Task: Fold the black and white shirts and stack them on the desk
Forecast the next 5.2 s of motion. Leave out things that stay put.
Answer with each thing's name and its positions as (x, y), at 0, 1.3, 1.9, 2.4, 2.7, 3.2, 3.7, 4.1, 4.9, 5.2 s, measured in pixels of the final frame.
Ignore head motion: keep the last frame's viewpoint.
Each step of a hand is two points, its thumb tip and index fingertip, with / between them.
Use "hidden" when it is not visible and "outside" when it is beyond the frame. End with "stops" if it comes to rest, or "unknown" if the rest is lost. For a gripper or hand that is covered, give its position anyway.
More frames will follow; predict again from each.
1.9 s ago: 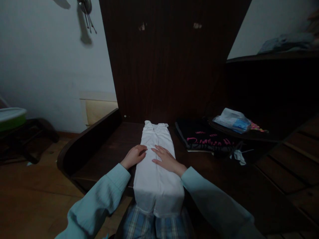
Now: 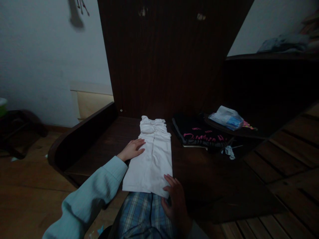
left hand: (144, 150)/(145, 143) (132, 193)/(135, 176) (125, 187)/(129, 183) (122, 189)/(124, 187) (125, 197)/(135, 182) (138, 192)/(145, 187) (140, 188)/(144, 190) (143, 192)/(146, 193) (121, 187)/(133, 176) (126, 191)/(136, 179)
right hand: (166, 196)/(163, 191) (169, 198)/(163, 193) (172, 198)/(164, 194) (171, 199)/(166, 196) (167, 204)/(164, 199) (150, 186)/(148, 185) (147, 186)/(149, 188) (149, 186)/(147, 186) (174, 192)/(164, 185) (171, 195)/(161, 190)

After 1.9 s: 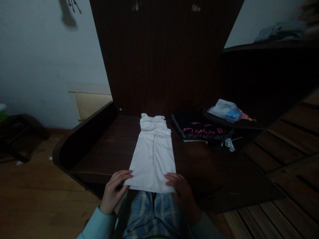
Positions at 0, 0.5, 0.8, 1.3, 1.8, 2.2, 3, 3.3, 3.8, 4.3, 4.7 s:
white shirt: (153, 155) (153, 156) (153, 156) (153, 152) (153, 153) (154, 153) (153, 154) (154, 155) (153, 160) (157, 172) (155, 149)
left hand: (129, 182)/(133, 178) (126, 183)/(128, 182) (129, 191)/(138, 177) (142, 186)/(148, 180) (144, 182)/(147, 184) (146, 185)/(150, 186) (125, 182)/(136, 171) (130, 185)/(139, 174) (130, 193)/(137, 186) (135, 199)/(139, 192) (142, 141)/(141, 138)
right hand: (174, 190)/(166, 186) (174, 190)/(168, 188) (170, 195)/(167, 191) (152, 179)/(151, 179) (149, 179)/(152, 182) (152, 179)/(150, 180) (176, 184)/(166, 178) (174, 187)/(163, 183) (173, 201)/(167, 194) (197, 204)/(181, 197) (170, 147)/(168, 141)

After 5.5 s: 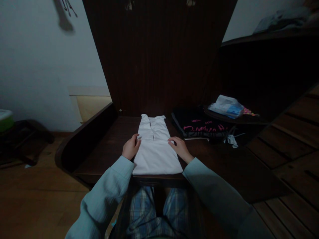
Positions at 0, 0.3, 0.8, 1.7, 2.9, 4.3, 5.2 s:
white shirt: (156, 147) (156, 148) (156, 148) (155, 148) (155, 148) (157, 157) (156, 151)
left hand: (140, 141)/(139, 136) (131, 142)/(133, 147) (137, 156)/(135, 159) (136, 157)/(134, 163) (138, 167)/(136, 163) (137, 146)/(134, 148) (138, 132)/(138, 129)
right hand: (170, 142)/(168, 142) (176, 142)/(173, 141) (174, 151)/(178, 157) (174, 153)/(179, 159) (174, 159)/(181, 166) (174, 146)/(175, 143) (167, 133)/(167, 129)

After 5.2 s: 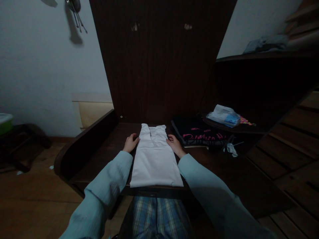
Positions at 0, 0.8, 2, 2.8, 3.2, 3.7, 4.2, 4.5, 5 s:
white shirt: (156, 158) (157, 168) (156, 149) (157, 151) (156, 150) (157, 151) (156, 151) (156, 151) (155, 155)
left hand: (138, 138)/(138, 135) (144, 139)/(141, 131) (143, 141)/(142, 134) (144, 149)/(145, 148) (148, 151)/(146, 156) (138, 145)/(143, 152) (135, 137)/(135, 134) (141, 140)/(143, 136) (140, 141)/(141, 139)
right hand: (167, 140)/(167, 136) (162, 138)/(162, 135) (165, 143)/(168, 133) (170, 149)/(171, 148) (166, 151)/(172, 157) (173, 144)/(171, 153) (173, 143)/(172, 145) (172, 141)/(170, 134) (169, 140)/(167, 138)

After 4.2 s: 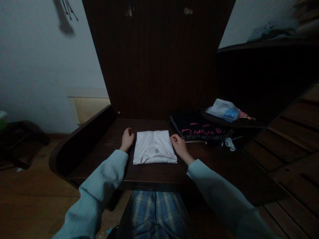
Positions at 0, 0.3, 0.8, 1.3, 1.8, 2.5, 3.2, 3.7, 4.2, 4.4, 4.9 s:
white shirt: (155, 147) (154, 147) (153, 150) (153, 150) (151, 151) (151, 151) (152, 152) (151, 151) (154, 158) (154, 157) (135, 127)
left hand: (133, 133)/(133, 130) (139, 136)/(141, 132) (137, 137)/(139, 135) (137, 134)/(138, 133) (133, 136)/(136, 136) (143, 138)/(145, 130) (144, 141)/(145, 136) (139, 138)/(138, 133) (141, 141)/(144, 134) (140, 141)/(144, 139) (122, 132)/(120, 128)
right hand: (171, 138)/(170, 140) (170, 136)/(168, 130) (167, 135)/(165, 133) (167, 135)/(165, 133) (169, 136)/(165, 136) (159, 135)/(159, 126) (154, 142)/(156, 136) (162, 133)/(161, 138) stops

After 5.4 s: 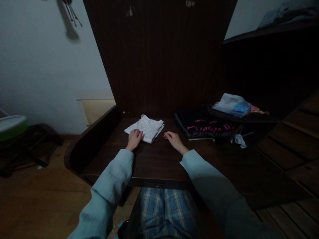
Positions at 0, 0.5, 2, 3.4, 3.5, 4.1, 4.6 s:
white shirt: (146, 129) (148, 133) (155, 146) (159, 158) stops
left hand: (141, 133)/(142, 134) (130, 132)/(127, 130) (140, 137)/(139, 129) (146, 139)/(150, 138) (148, 139)/(151, 138) (147, 136)/(147, 137) (145, 138)/(145, 142)
right hand: (164, 133)/(164, 138) (161, 139)/(163, 139) (164, 136)/(164, 140) (167, 137)/(167, 138) (166, 139)/(166, 140) (167, 136)/(167, 137) (168, 139)/(168, 142)

